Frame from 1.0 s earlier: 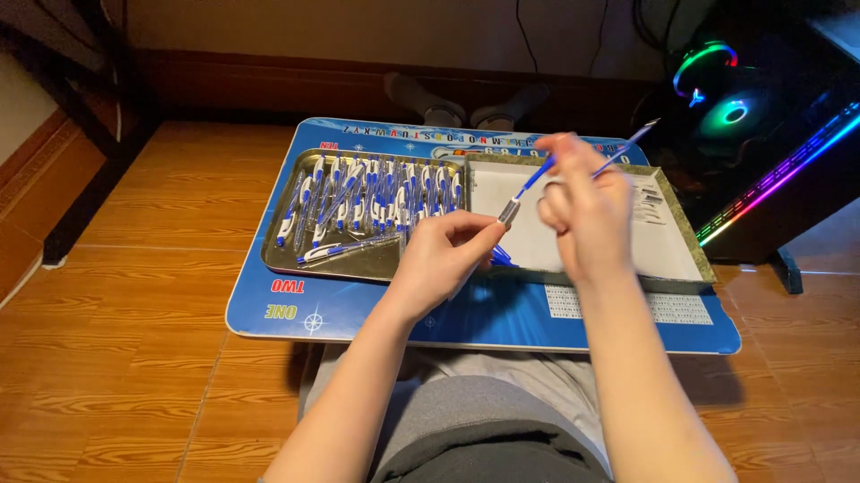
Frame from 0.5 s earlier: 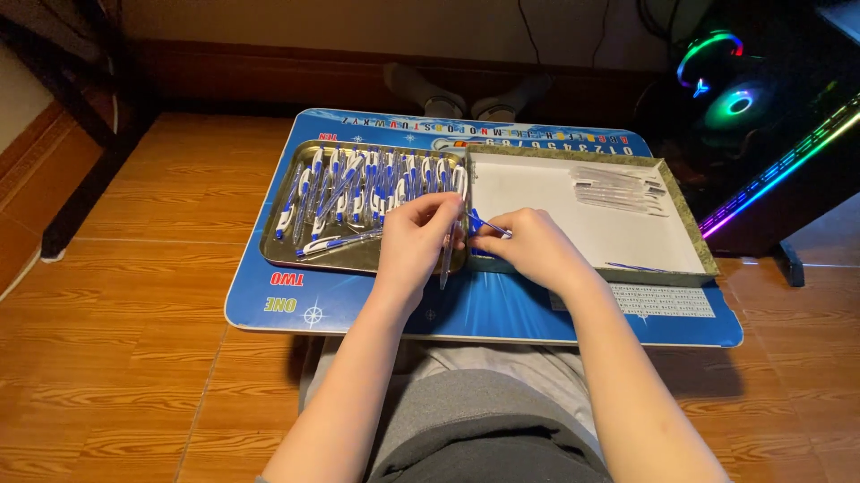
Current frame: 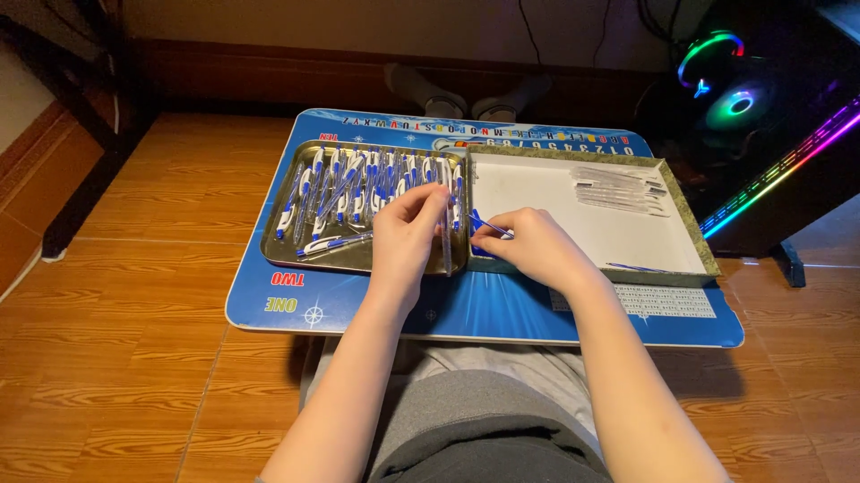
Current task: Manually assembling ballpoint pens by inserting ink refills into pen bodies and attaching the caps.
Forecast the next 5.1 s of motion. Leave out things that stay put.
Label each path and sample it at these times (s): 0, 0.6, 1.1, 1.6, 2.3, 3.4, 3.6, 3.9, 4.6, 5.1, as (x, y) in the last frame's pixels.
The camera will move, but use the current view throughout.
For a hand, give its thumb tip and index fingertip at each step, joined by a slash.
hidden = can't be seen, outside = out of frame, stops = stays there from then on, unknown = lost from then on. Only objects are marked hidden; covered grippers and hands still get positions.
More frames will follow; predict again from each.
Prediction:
clear pen barrel with white grip: (446, 228) (460, 192) (575, 105) (607, 180) (616, 184) hidden hidden hidden hidden hidden
blue ink refill: hidden hidden (480, 178) (463, 164) (458, 169) (467, 185) (462, 183) (466, 179) (637, 246) (645, 255)
blue ink refill: (494, 227) (556, 182) (643, 107) (633, 170) (640, 181) (501, 162) (505, 158) (525, 136) (623, 212) (606, 216)
left hand: (445, 190)/(450, 185) (435, 194)/(421, 177) (450, 207)/(455, 197) (441, 202)/(449, 192) (444, 207)/(449, 196) (463, 222)/(467, 209) (460, 220)/(463, 208) (466, 217)/(469, 211) (424, 203)/(437, 193) (430, 206)/(441, 196)
right hand: (482, 246)/(475, 243) (508, 185)/(487, 189) (573, 106)/(559, 103) (627, 172)/(616, 161) (639, 191)/(636, 183) (475, 181)/(479, 186) (483, 178)/(483, 182) (482, 150)/(464, 147) (610, 234)/(608, 233) (586, 235)/(594, 237)

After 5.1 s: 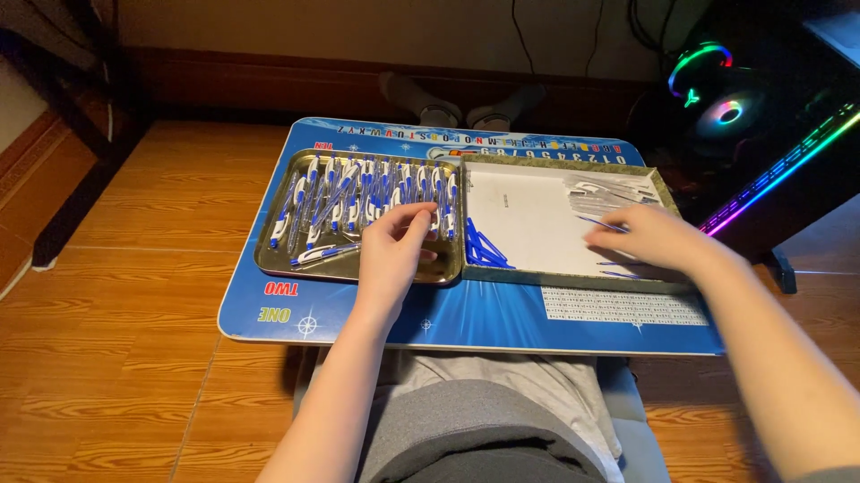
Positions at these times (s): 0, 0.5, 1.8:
blue ink refill: (602, 224) (498, 191) (489, 168)
small metal spring: (505, 200) (490, 204) (480, 184)
right hand: (582, 243)/(590, 244) (503, 204)/(508, 202) (499, 174)/(495, 175)

